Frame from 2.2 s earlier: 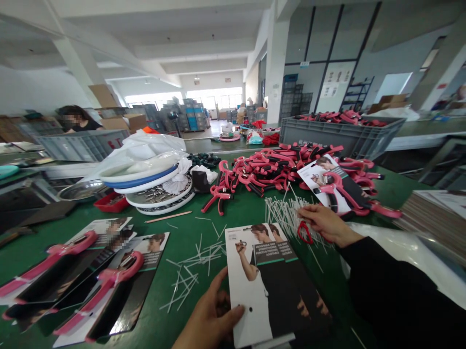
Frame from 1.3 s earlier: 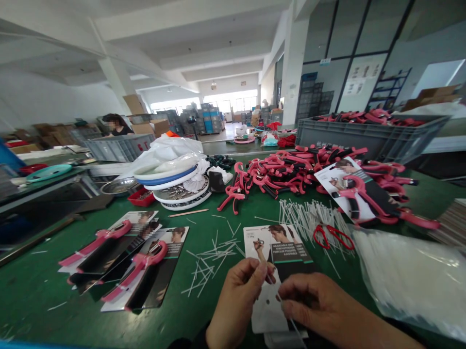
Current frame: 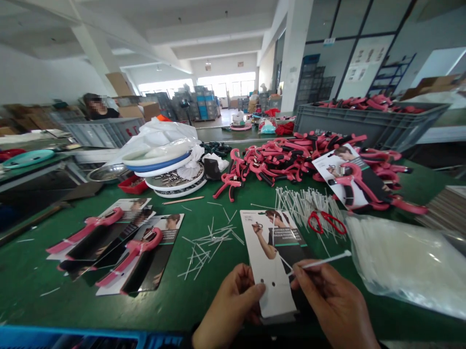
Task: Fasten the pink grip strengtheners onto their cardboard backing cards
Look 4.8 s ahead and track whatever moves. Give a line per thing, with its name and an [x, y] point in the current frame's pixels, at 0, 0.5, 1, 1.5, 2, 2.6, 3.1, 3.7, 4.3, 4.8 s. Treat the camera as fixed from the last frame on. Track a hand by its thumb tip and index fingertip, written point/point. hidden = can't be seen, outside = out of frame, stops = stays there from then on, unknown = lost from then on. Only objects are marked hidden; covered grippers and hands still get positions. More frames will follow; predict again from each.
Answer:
printed cardboard backing card: [275, 262] [291, 261] [293, 263] [289, 245] [288, 241] [286, 242] [254, 258] [269, 250] [274, 252] [270, 248]
white zip tie: [317, 264] [343, 283] [329, 271] [296, 307] [305, 265] [314, 274] [302, 275] [292, 276] [278, 272] [275, 269]
white zip tie: [285, 262] [301, 264] [304, 259] hidden hidden hidden [268, 255] [280, 252] stops
left hand: [267, 283]/[257, 285] [285, 279]/[286, 276] [288, 277]/[291, 284] [291, 284]/[289, 275] [302, 254]/[304, 258] [316, 258]/[309, 271] [253, 287]/[243, 265] [254, 258]/[252, 271] [266, 283]/[251, 251] [262, 276]/[257, 250]
right hand: [296, 272]/[295, 273] [306, 281]/[306, 287] [334, 296]/[352, 255] [312, 289]/[302, 266] [322, 276]/[309, 260] [322, 280]/[309, 263] [280, 300]/[262, 278] [296, 290]/[294, 262] [286, 205]/[284, 200] [262, 178]/[265, 173]

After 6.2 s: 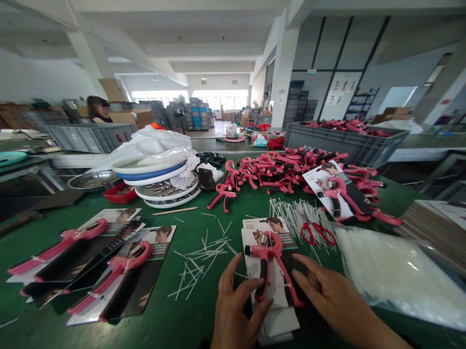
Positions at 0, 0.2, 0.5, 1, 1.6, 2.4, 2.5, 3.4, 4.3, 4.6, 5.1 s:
pink and black grip strengthener: [274, 262] [275, 262] [272, 261] [275, 261] [274, 260] [274, 260] [274, 260] [273, 260] [278, 267] [276, 265] [277, 272]
white zip tie: [275, 257] [273, 254] [271, 251] [275, 240] [273, 242] [273, 243] [273, 243] [273, 243] [278, 247] [280, 251] [279, 264]
left hand: [262, 297]/[260, 282] [267, 305]/[266, 288] [254, 270]/[255, 262] [275, 236]/[278, 237] [270, 240]/[280, 242] [271, 241]/[280, 244] [272, 241]/[280, 244] [271, 244]/[281, 243] [277, 249]/[281, 251] [280, 257]/[279, 248] [276, 272]/[269, 259]
right hand: [295, 274]/[290, 258] [289, 272]/[276, 263] [280, 262]/[277, 266] [276, 246]/[278, 254] [275, 245]/[278, 255] [275, 246]/[278, 256] [274, 246]/[278, 257] [272, 247]/[278, 258] [275, 253]/[274, 256] [275, 254]/[271, 255] [287, 279]/[277, 283]

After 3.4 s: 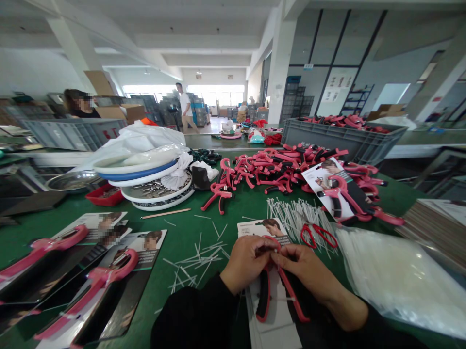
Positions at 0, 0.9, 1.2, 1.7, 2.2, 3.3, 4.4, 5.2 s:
printed cardboard backing card: [275, 283] [281, 288] [283, 289] [278, 290] [280, 293] [282, 294] [281, 288] [281, 288]
pink and black grip strengthener: [272, 269] [278, 278] [276, 276] [277, 283] [280, 283] stops
white zip tie: [240, 294] [240, 294] [240, 294] [240, 294] [240, 294] [240, 294] [289, 315] [289, 315]
white zip tie: [272, 250] [278, 255] [280, 261] [279, 274] [281, 274] stops
left hand: [270, 251]/[280, 250] [276, 258]/[281, 261] [280, 269]/[280, 258] [275, 283]/[267, 268] [287, 281]/[277, 267] [250, 258]/[252, 260] [272, 318]/[284, 313] [272, 320]/[284, 315]
right hand: [271, 255]/[277, 267] [274, 261]/[273, 265] [274, 263]/[269, 263] [287, 291]/[277, 295] [291, 292]/[288, 303] [308, 330]/[294, 324] [290, 318]/[291, 320] [290, 315]/[291, 318]

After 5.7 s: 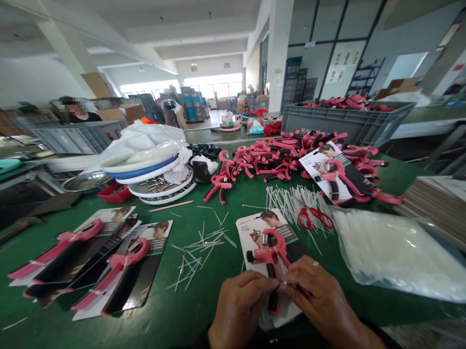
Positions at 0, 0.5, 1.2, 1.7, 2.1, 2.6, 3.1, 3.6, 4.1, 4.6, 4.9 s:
printed cardboard backing card: [272, 262] [272, 262] [276, 264] [278, 263] [281, 261] [280, 262] [281, 262] stops
red-handled scissors: [312, 217] [312, 217] [312, 217] [312, 217] [312, 217] [312, 217] [312, 217] [311, 215] [308, 215] [313, 231] [318, 246]
white zip tie: [280, 283] [285, 287] [293, 285] [282, 291] [276, 285] [281, 288] [285, 289] hidden hidden hidden hidden
left hand: [269, 288]/[279, 284] [289, 296]/[288, 291] [282, 294]/[285, 292] [278, 301]/[289, 286] [266, 292]/[282, 280] [274, 292]/[279, 289] [274, 286]/[281, 283] [267, 284]/[280, 268] [270, 281]/[278, 265] [271, 291]/[271, 266] [272, 289]/[280, 281]
right hand: [280, 285]/[282, 287] [283, 292]/[283, 288] [308, 289]/[299, 291] [303, 295]/[303, 311] [295, 304]/[279, 295] [292, 295]/[284, 300] [296, 293]/[299, 306] [311, 221]/[316, 218] [309, 215]/[311, 212] unknown

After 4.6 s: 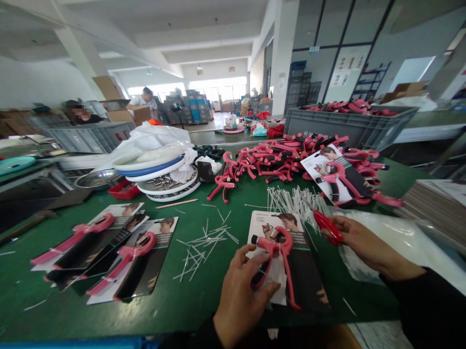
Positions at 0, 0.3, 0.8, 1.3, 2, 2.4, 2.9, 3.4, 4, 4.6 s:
red-handled scissors: [313, 228] [317, 242] [336, 260] [322, 266] [300, 253] [301, 255] [317, 271] [302, 271] [298, 267] [297, 270]
left hand: [271, 281]/[272, 259] [272, 280]/[280, 273] [286, 281]/[284, 271] [279, 264]/[282, 253] [275, 260]/[281, 259] [271, 256]/[277, 258] [232, 242]/[226, 230] [261, 280]/[262, 272] [260, 277]/[259, 269] [258, 275]/[259, 268]

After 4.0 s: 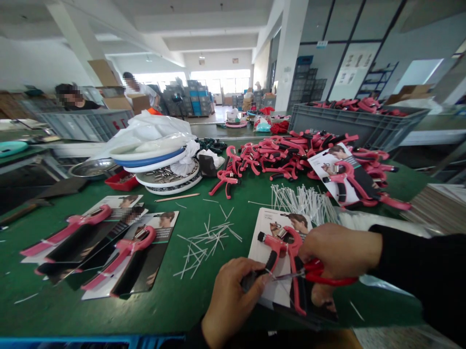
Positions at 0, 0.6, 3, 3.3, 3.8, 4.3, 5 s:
printed cardboard backing card: [285, 257] [285, 256] [132, 247] stops
pink and black grip strengthener: [285, 253] [285, 252] [123, 248] stops
red-handled scissors: [309, 271] [308, 275] [320, 227] stops
printed cardboard backing card: hidden hidden [283, 251] [286, 245] [271, 241] [272, 250] [280, 282]
white zip tie: hidden hidden hidden hidden [285, 197] [310, 168] [324, 272]
left hand: [266, 279]/[266, 270] [265, 277]/[265, 269] [241, 263]/[238, 243] [266, 255]/[255, 233] [252, 239]/[243, 243] [256, 239]/[245, 246] [269, 269]/[258, 249]
right hand: [316, 303]/[323, 275] [313, 303]/[321, 279] [299, 191]/[300, 186] [293, 183]/[294, 179] [285, 198]/[285, 196] [307, 165]/[309, 168] [349, 262]/[349, 261]

